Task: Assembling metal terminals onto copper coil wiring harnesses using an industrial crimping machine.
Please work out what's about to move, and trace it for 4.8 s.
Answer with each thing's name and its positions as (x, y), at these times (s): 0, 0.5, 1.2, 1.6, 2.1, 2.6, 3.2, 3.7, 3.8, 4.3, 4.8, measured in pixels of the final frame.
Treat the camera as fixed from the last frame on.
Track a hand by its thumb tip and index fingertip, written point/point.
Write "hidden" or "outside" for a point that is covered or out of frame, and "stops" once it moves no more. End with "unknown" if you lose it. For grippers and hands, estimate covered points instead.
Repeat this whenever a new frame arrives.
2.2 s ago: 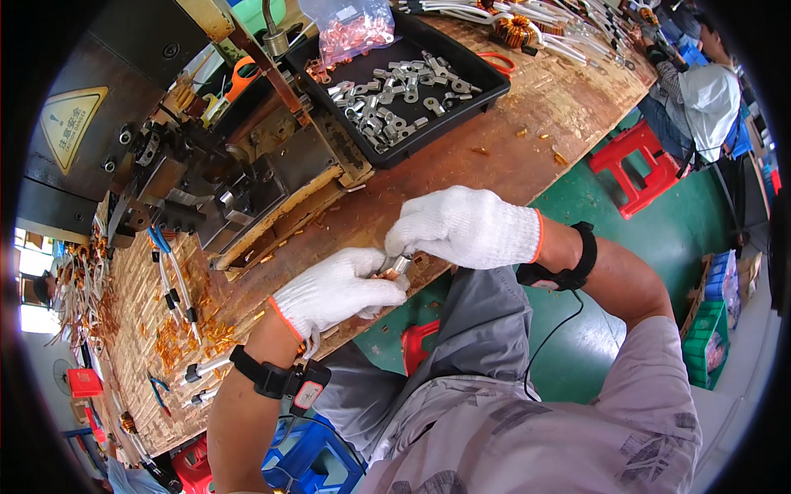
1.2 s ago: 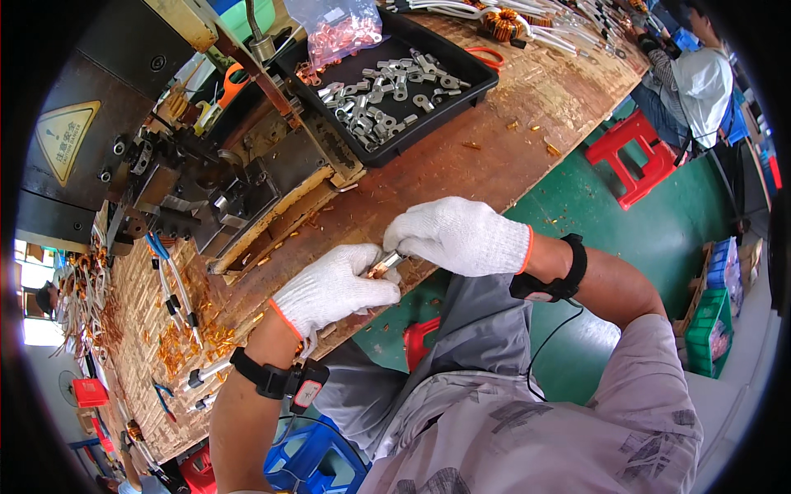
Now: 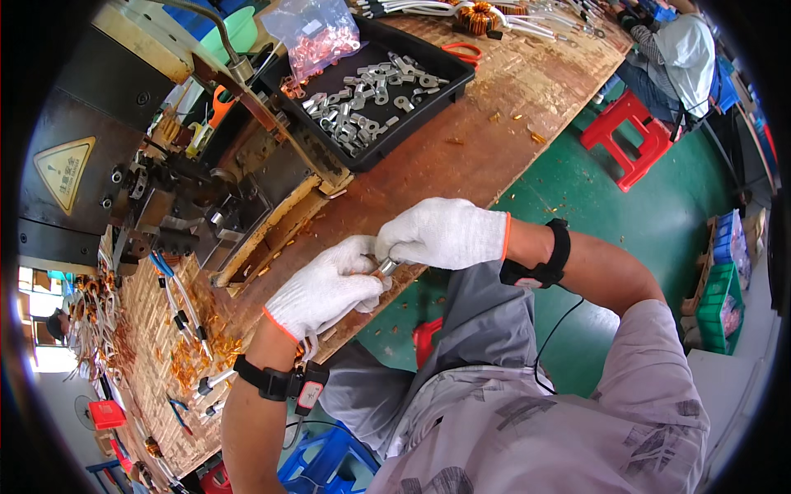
copper coil with white leads: (297, 351) (293, 350) (269, 356) (268, 377) (263, 393) (272, 359) (267, 360) (274, 357) (286, 353) (292, 337) (279, 351)
silver ring terminal: (388, 266) (382, 261) (366, 258) (354, 273) (346, 297) (353, 276) (359, 276) (358, 273) (373, 272) (380, 258) (367, 265)
left hand: (386, 284)/(388, 261) (379, 291)/(375, 245) (264, 359)/(266, 322) (258, 383)/(266, 343) (244, 393)/(274, 364) (260, 356)/(270, 337) (356, 301)/(344, 278) (357, 299)/(351, 293) (368, 287)/(356, 287) (366, 284)/(357, 276) (282, 358)/(270, 318)
right hand: (396, 250)/(388, 251) (395, 251)/(382, 250) (377, 240)/(371, 253) (355, 255)/(352, 264) (358, 310)/(332, 291) (357, 285)/(347, 276) (366, 269)/(368, 268) (364, 271)/(360, 265) (382, 275)/(373, 264) (387, 251)/(381, 247) (375, 257)/(365, 248)

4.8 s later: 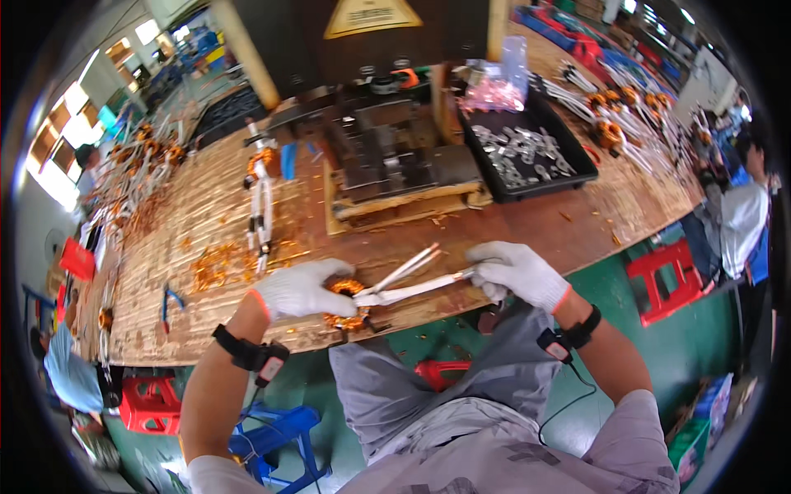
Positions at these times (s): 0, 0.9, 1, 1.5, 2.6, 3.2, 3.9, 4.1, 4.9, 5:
copper coil with white leads: (347, 305) (339, 288) (345, 287) (358, 291) (359, 291) (331, 291) (271, 223) (266, 214) stops
silver ring terminal: (468, 273) (457, 269) (459, 272) (457, 274) (452, 272) (451, 272) (402, 184) (390, 171) stops
left hand: (356, 310)/(350, 274) (341, 317)/(338, 255) (351, 325)/(350, 254) (378, 301)/(377, 275) (378, 296)/(378, 275) (338, 317)/(326, 265) (281, 250)/(261, 193) (276, 238)/(254, 185) (274, 233)/(258, 177) (274, 233)/(258, 178)
right hand: (483, 269)/(471, 260) (473, 261)/(459, 258) (475, 262)/(461, 260) (473, 267)/(459, 268) (470, 266)/(458, 269) (469, 266)/(458, 268) (420, 174)/(416, 166) (408, 163)/(406, 155) (408, 168)/(406, 167) (409, 167)/(405, 167)

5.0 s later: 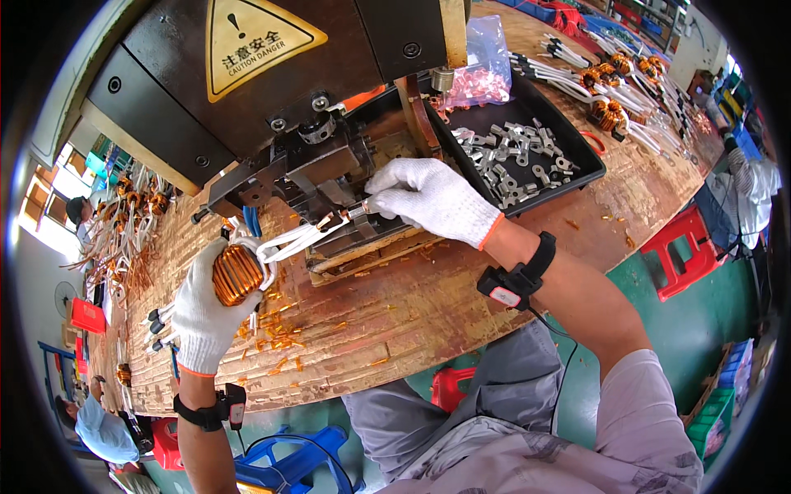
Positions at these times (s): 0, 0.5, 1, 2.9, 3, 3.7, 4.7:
copper coil with white leads: (239, 273) (238, 281) (258, 323) (396, 307) (407, 311) (447, 322) (633, 88)
silver ring terminal: (360, 210) (354, 214) hidden (524, 276) (532, 279) (573, 283) hidden
left hand: (252, 294)/(221, 242) (253, 297)/(221, 250) (273, 344)/(243, 300) (409, 340)/(401, 283) (410, 340)/(402, 282) (406, 355)/(404, 297) (384, 360)/(389, 360)
right hand: (378, 201)/(375, 198) (373, 206)/(371, 199) (393, 257)/(390, 210) (481, 310)/(496, 279) (462, 318)/(472, 289) (488, 315)/(495, 295) (644, 111)/(649, 107)

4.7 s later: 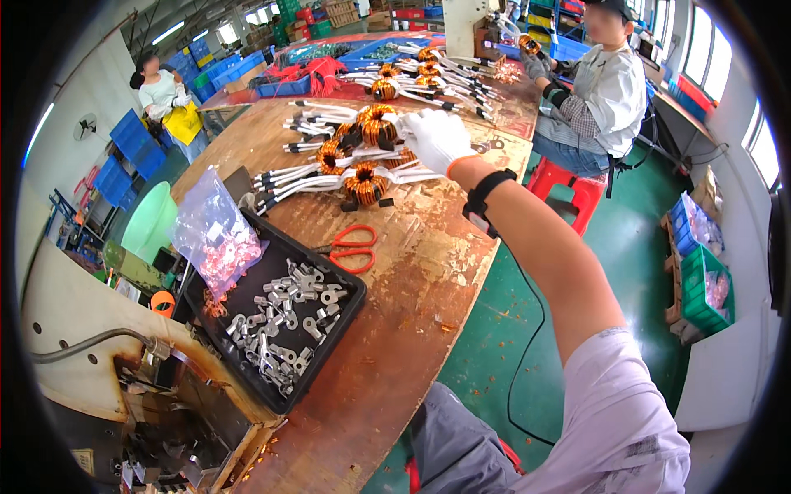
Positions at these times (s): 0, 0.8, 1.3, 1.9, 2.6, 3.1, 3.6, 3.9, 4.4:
copper coil with white leads: (378, 127) (362, 137) stops
copper coil with white leads: (154, 486) (154, 486) hidden hidden hidden outside outside outside outside
left hand: outside outside (218, 345)/(208, 330) (128, 430)/(129, 418) unknown
right hand: (406, 140)/(410, 129) (389, 321)/(378, 305) (367, 342)/(369, 335) (379, 336)/(376, 327) (378, 337)/(375, 331) (379, 325)/(376, 318) (387, 326)/(383, 317) (339, 437)/(324, 426) (320, 490)/(321, 482)

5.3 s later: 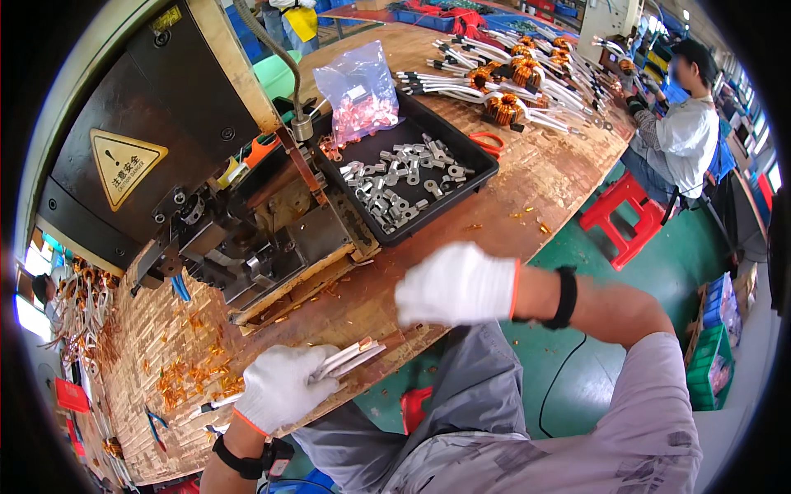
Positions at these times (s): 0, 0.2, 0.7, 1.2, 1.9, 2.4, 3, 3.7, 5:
copper coil with white leads: (285, 383) (286, 381) (277, 379) (297, 393) (301, 392) (303, 395) stops
silver ring terminal: hidden hidden hidden (420, 308) (405, 321) (405, 330) (404, 332) (401, 327) (408, 332)
left hand: (337, 383)/(330, 362) (336, 382)/(321, 363) (380, 354)/(373, 334) (389, 354)/(389, 350) (392, 354)/(398, 353) (402, 355)/(402, 355) (402, 361)/(401, 359) (402, 347)/(396, 352) (401, 355)/(392, 359)
right hand: (413, 309)/(418, 298) (391, 193)/(404, 185) (393, 175)/(398, 167) (432, 308)/(427, 300) (411, 310)/(401, 302) (411, 319)/(401, 315) (413, 323)/(403, 318) (414, 318)/(408, 314) (421, 322)/(411, 324)

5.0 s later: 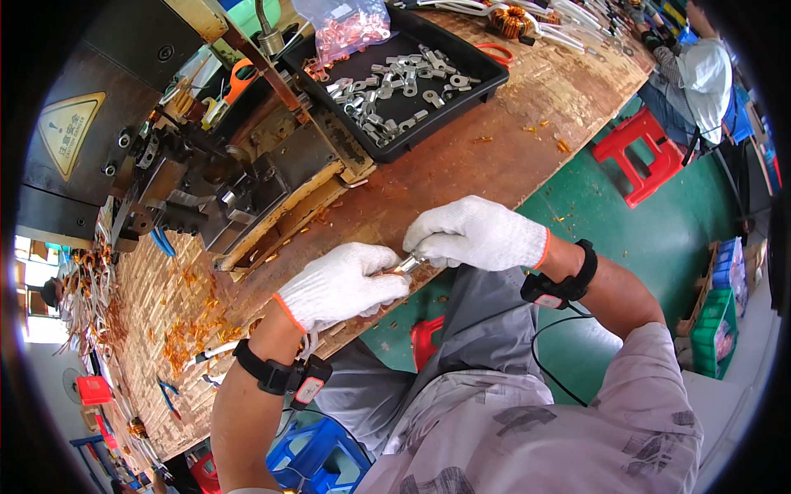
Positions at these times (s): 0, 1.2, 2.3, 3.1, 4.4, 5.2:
copper coil with white leads: (300, 345) (298, 343) (241, 350) (168, 315) (161, 296) (163, 296)
silver ring terminal: (409, 263) (404, 266) (354, 262) (245, 210) (241, 201) (240, 202)
left hand: (403, 290)/(393, 295) (407, 300)/(391, 295) (260, 350)/(215, 322) (186, 322)/(145, 290) (180, 305)/(145, 273) (183, 304)/(149, 274)
right hand: (423, 250)/(412, 253) (421, 257)/(411, 252) (370, 251)/(361, 247) (258, 190)/(258, 184) (252, 186)/(252, 185) (250, 187)/(251, 184)

